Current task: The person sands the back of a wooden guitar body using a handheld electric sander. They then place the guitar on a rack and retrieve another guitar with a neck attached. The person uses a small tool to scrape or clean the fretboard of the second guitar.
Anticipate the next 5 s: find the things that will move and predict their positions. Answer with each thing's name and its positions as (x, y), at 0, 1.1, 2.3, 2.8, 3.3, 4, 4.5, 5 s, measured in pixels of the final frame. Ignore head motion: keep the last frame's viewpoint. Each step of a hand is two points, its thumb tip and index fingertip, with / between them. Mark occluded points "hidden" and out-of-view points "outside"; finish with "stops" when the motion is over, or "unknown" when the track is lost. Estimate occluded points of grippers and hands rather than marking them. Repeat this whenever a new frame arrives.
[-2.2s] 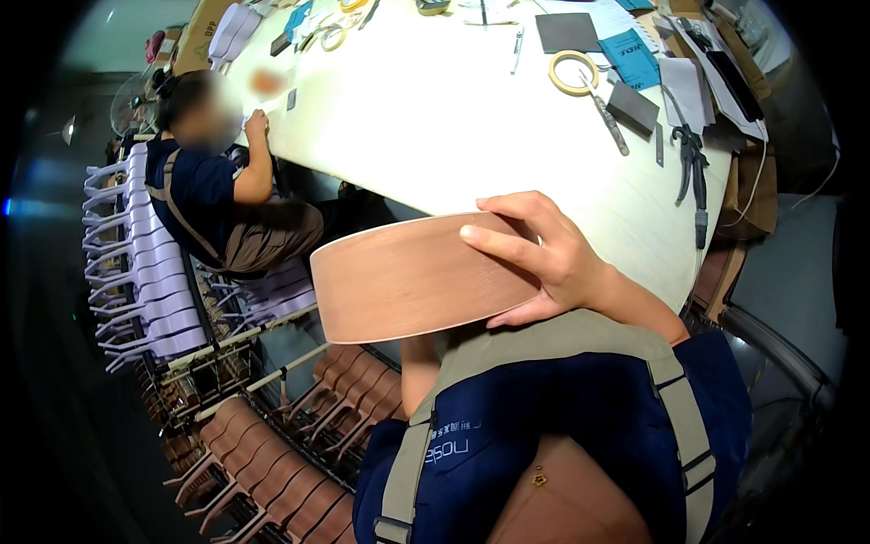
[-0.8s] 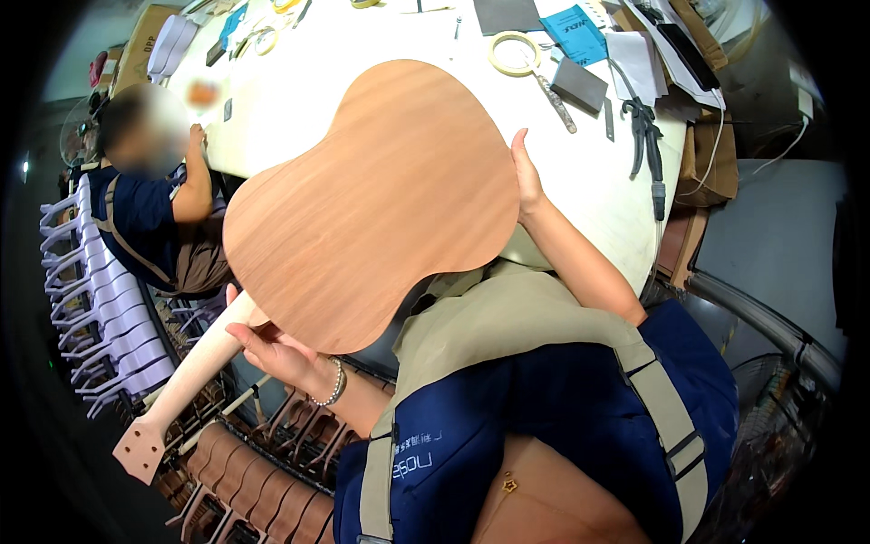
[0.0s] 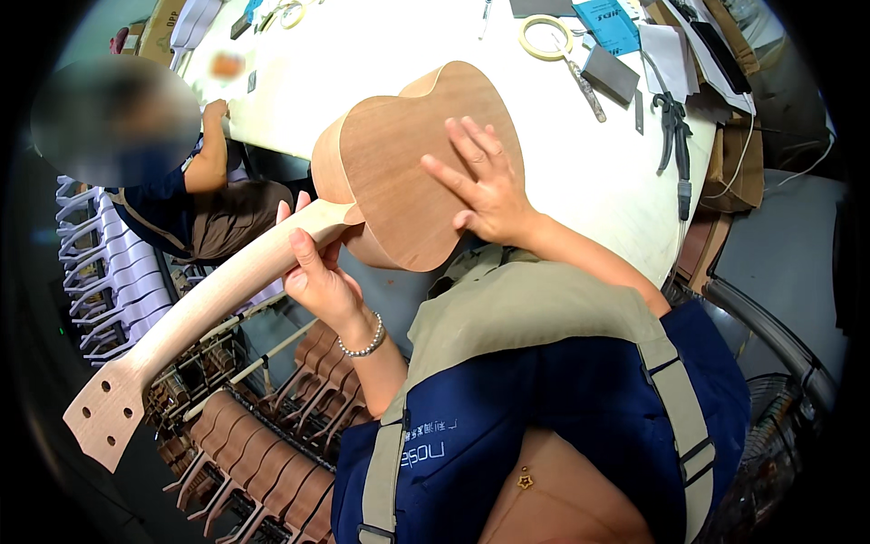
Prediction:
unfinished wooden guitar: (408, 177) (481, 189) (504, 168) (488, 170) (487, 174) (521, 164) (527, 168) (527, 168)
left hand: (291, 232)/(283, 205) (325, 201)/(343, 181) (406, 132)/(425, 142) (391, 134)/(409, 147) (395, 131)/(403, 150) (471, 151)/(450, 125) (497, 220)/(488, 197) (518, 339)/(504, 331)
right hand: (451, 221)/(428, 159) (615, 185)/(628, 167) (818, 159)/(824, 178) unknown

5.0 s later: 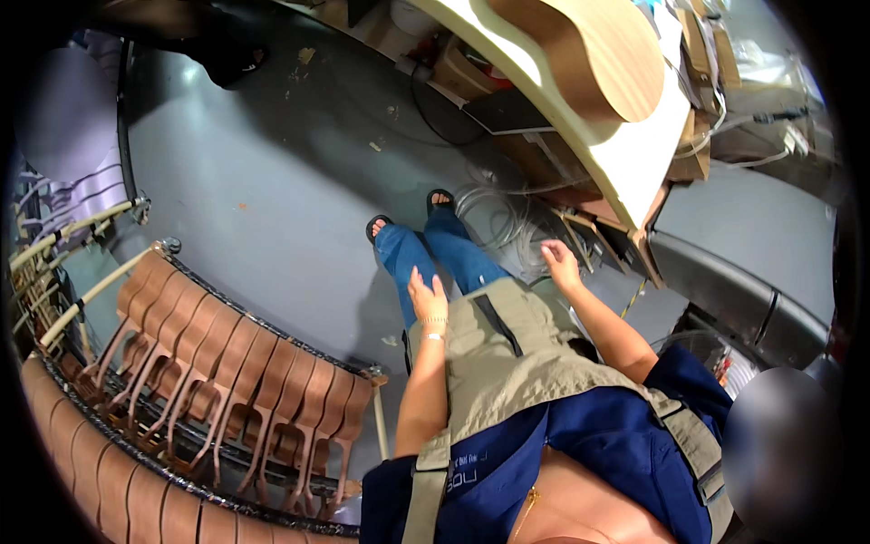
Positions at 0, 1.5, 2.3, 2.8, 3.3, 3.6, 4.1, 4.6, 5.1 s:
unfinished wooden guitar: (591, 57) (591, 57) (591, 57) (591, 57) (511, 42) (619, 6) (732, 3) (736, 7) outside
red and black electric sander: hidden (403, 118) (628, 282) (734, 237) (675, 143) (677, 140) (674, 139) (740, 81) (748, 53)
left hand: (436, 277)/(415, 267) (395, 245)/(393, 244) (598, 322)/(599, 231) outside outside unknown
right hand: (542, 248)/(542, 245) (438, 117)/(430, 122) (639, 331)/(679, 281) (726, 258)/(750, 249) (670, 160)/(688, 136) (673, 159)/(691, 138) (671, 155)/(689, 135) (733, 117)/(763, 106) (744, 88)/(772, 82)

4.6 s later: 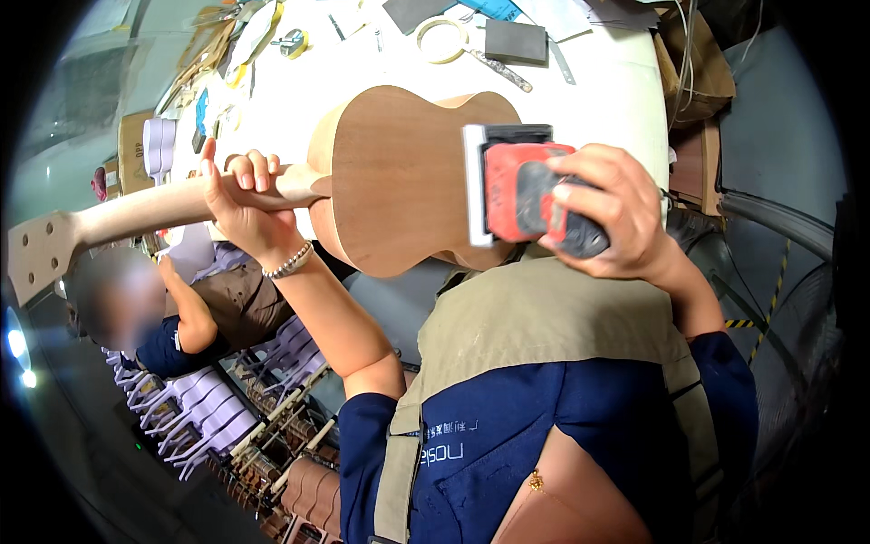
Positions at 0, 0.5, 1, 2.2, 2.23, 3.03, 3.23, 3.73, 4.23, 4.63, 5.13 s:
unfinished wooden guitar: (408, 181) (384, 171) (358, 175) (369, 177) (362, 176) (378, 188) (354, 203) (393, 232) (401, 216) (353, 192) (368, 181)
red and black electric sander: (527, 189) (465, 211) (439, 194) (440, 200) (435, 196) (464, 224) (435, 215) (417, 124) (374, 97) (436, 189) (429, 259)
left hand: (207, 168)/(214, 138) (235, 161)/(222, 142) (237, 161)/(221, 144) (238, 161)/(226, 147) (239, 160)/(227, 145) (240, 179)/(225, 167) (241, 183)/(226, 171) (236, 234)/(217, 227) (237, 232)/(220, 229) (231, 226)/(219, 225) (229, 204)/(219, 204)
right hand: (562, 225)/(570, 188) (505, 242)/(498, 225) (490, 236)/(491, 205) (490, 235)/(476, 209) (483, 231)/(467, 206) (505, 249)/(497, 231) (485, 241)/(471, 215) (443, 107)/(464, 38) (390, 60)/outside (465, 183)/(461, 127) (479, 285)/(462, 288)

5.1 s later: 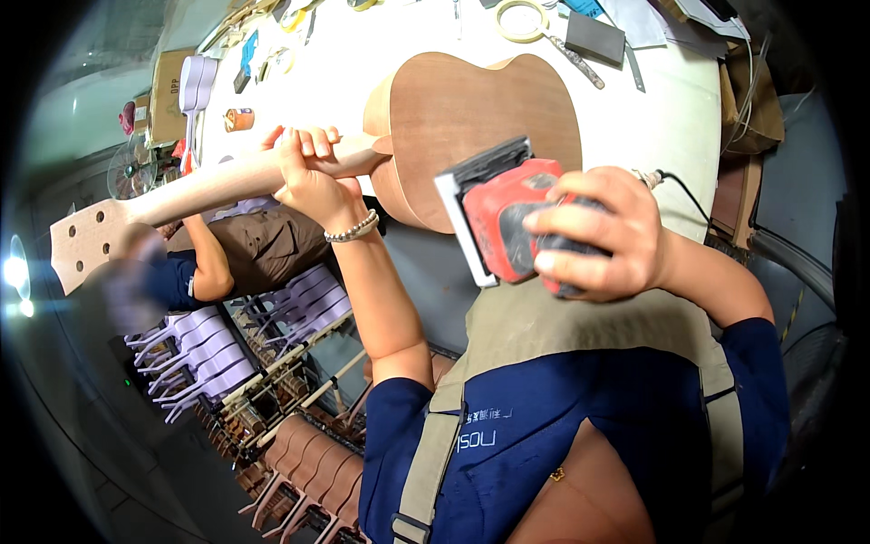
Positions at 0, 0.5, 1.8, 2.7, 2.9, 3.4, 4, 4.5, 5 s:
unfinished wooden guitar: (455, 133) (465, 127) (431, 194) (464, 113) (463, 106) (463, 83) (427, 148) (478, 127) (468, 135)
red and black electric sander: (517, 220) (500, 239) (455, 99) (492, 218) (482, 208) (464, 181) (509, 94) (704, 154) (693, 120)
left hand: (290, 131)/(277, 130) (295, 111)/(283, 106) (303, 105)/(281, 104) (295, 110)/(282, 110) (295, 109)/(283, 108) (300, 118)/(282, 117) (297, 131)/(282, 129) (295, 128)/(278, 122) (296, 153)/(280, 148)
right hand: (557, 257)/(551, 254) (552, 303)/(536, 319) (476, 95)/outside (529, 265)/(519, 259) (525, 258)/(512, 249) (518, 222)/(500, 175) (538, 91)/(534, 43) (725, 169)/(747, 152) (730, 114)/(717, 99)

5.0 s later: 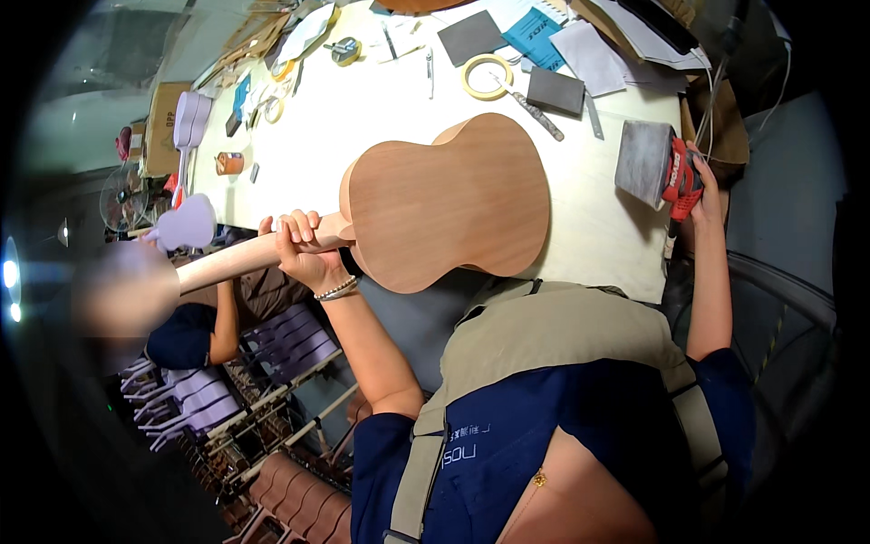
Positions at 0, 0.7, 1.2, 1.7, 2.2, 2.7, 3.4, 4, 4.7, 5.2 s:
unfinished wooden guitar: (435, 207) (442, 224) (442, 246) (425, 261) (478, 260) (497, 241) (493, 211) (477, 244) (365, 394) (391, 418)
red and black electric sander: (658, 167) (639, 123) (650, 124) (650, 124) (650, 124) (650, 124) (650, 124) (650, 124) (650, 124) hidden
left hand: (281, 224)/(267, 218) (281, 267)/(263, 252) (303, 327)/(288, 318) (286, 374)/(301, 337) (304, 383)/(305, 348) (311, 392)/(332, 348) (304, 385)/(286, 336) (299, 429)/(287, 387) (300, 431)/(295, 429) (333, 446)/(329, 448)
right hand: (695, 158)/(684, 143) (677, 111)/(676, 109) (566, 183)/(526, 187) (551, 196)/(510, 199) (562, 211)/(552, 197) (557, 199)/(537, 195) (567, 168)/(531, 174) (561, 209)/(533, 239) (470, 244)/(468, 280) (444, 266)/(453, 297)

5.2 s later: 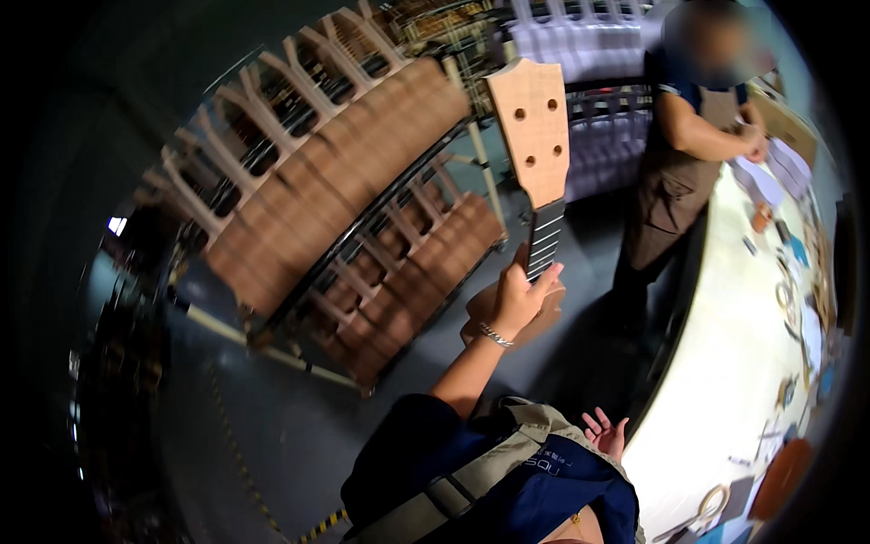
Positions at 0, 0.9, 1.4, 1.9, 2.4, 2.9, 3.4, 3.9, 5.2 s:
unfinished wooden guitar: (523, 310) (326, 397) (235, 338) (227, 304) (244, 305) (219, 284) (219, 284) hidden hidden
unfinished wooden guitar: (242, 275) (242, 275) (242, 275) (242, 275) (242, 275) (239, 267) (241, 297) (448, 357) (636, 391)
left hand: (555, 268)/(550, 255) (222, 367)/(230, 365) (124, 257)/(135, 257) (156, 215)/(157, 220) (169, 212)/(168, 213) (209, 200)/(205, 213) (213, 235)/(207, 243) (363, 288)/(387, 293) (627, 274)/(635, 294)
right hand: (630, 416)/(599, 409) (577, 384)/(554, 395) (495, 358)/(478, 369) (497, 365)/(484, 370) (501, 370)/(487, 375) (505, 375)/(490, 378) (511, 376)/(496, 382) (562, 396)/(546, 408) (665, 474)/(670, 471)

